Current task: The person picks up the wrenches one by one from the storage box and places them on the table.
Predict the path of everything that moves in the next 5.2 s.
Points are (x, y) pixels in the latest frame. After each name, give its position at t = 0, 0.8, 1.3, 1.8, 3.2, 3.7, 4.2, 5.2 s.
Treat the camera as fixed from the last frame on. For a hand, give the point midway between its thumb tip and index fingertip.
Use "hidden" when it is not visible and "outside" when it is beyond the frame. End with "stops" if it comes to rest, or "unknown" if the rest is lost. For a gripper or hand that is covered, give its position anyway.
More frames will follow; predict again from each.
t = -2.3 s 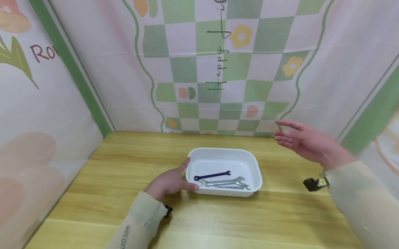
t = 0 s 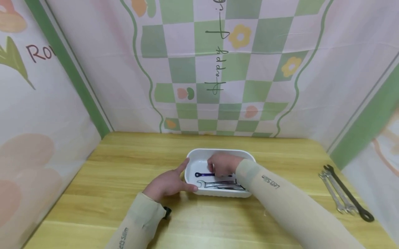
purple wrench: (213, 174) (216, 171) (215, 169) (215, 164) (231, 126) (240, 126) (253, 130) (294, 162)
right hand: (224, 173) (226, 174) (225, 170) (225, 165) (240, 127) (248, 124) (261, 125) (302, 157)

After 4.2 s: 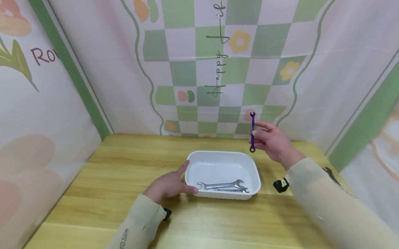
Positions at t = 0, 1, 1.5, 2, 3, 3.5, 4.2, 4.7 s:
purple wrench: (252, 132) (294, 163) (301, 191) (301, 192) (311, 192) (320, 190) (322, 190) (320, 187)
right hand: (260, 128) (301, 159) (307, 184) (307, 187) (321, 198) (330, 198) (334, 197) (336, 192)

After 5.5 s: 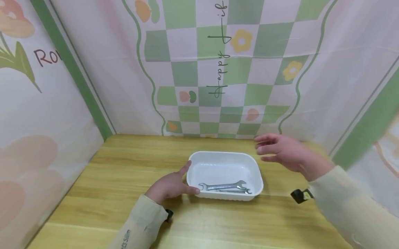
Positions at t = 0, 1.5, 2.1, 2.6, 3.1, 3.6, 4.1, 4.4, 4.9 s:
large silver open-end wrench: (222, 186) (222, 186) (219, 187) (221, 177) (220, 177) (219, 175) (219, 174) stops
right hand: (264, 147) (232, 185) (227, 186) (228, 177) (220, 175) (216, 174) (217, 174) (216, 172) (218, 168)

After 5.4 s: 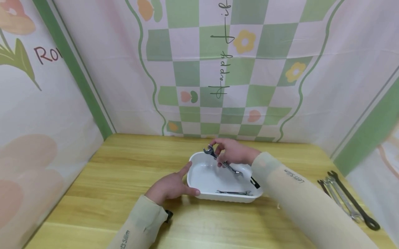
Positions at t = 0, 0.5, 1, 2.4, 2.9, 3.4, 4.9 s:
large silver open-end wrench: (223, 162) (230, 151) (256, 139) (286, 186) (288, 194) (287, 196) (321, 202)
right hand: (221, 154) (232, 137) (260, 125) (288, 170) (289, 180) (290, 187) (326, 196)

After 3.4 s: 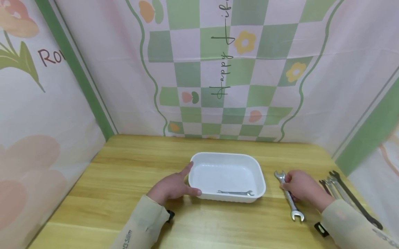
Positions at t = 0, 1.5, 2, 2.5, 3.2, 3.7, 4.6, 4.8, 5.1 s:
large silver open-end wrench: (288, 196) (323, 201) (325, 201) (327, 201) (321, 193) (315, 184) stops
small silver open-end wrench: (236, 192) (236, 192) (236, 192) (236, 192) (236, 192) (235, 193) (238, 183) stops
right hand: (292, 186) (327, 196) unknown

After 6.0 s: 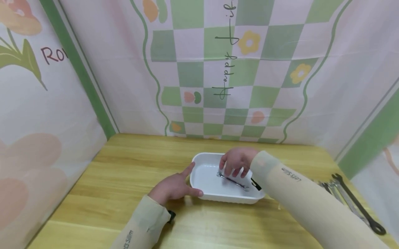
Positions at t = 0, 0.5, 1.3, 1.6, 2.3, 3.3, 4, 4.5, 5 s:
small silver open-end wrench: (233, 182) (232, 181) (224, 179) (223, 179) (222, 180) (225, 176) (232, 163) (248, 152) (276, 149)
right hand: (231, 173) (231, 177) (224, 176) (225, 177) (226, 179) (228, 176) (234, 158) (252, 146) (282, 144)

